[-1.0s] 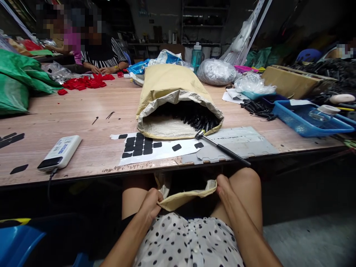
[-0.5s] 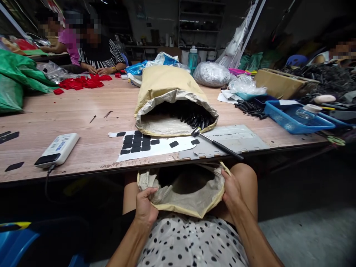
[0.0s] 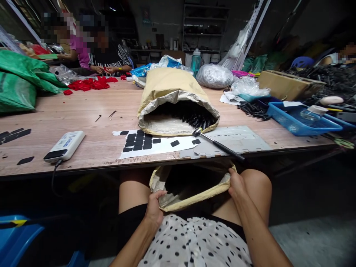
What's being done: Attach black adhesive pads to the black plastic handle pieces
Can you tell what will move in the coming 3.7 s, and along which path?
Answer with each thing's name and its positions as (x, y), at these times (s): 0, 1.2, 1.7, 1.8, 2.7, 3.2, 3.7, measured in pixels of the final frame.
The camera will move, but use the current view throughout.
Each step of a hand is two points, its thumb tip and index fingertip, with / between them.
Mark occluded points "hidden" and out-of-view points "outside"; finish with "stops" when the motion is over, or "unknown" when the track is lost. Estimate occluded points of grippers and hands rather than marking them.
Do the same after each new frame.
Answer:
tan woven sack with folded rim: (189, 189) (186, 180) (186, 184) stops
small hammer with black handle: (218, 144) (218, 144) (218, 144) (218, 144) (216, 145) (215, 144) (210, 147)
black plastic handle piece: hidden hidden hidden hidden hidden (171, 119) (178, 142)
left hand: (167, 192)/(166, 189) (147, 172)/(144, 172) (148, 171)/(145, 178) (149, 172)/(146, 179) unknown
right hand: (226, 168)/(226, 170) (226, 166)/(228, 166) (224, 166)/(230, 165) (225, 166)/(231, 164) (209, 138)/(211, 139) (208, 138)/(210, 140) (206, 144)/(207, 141)

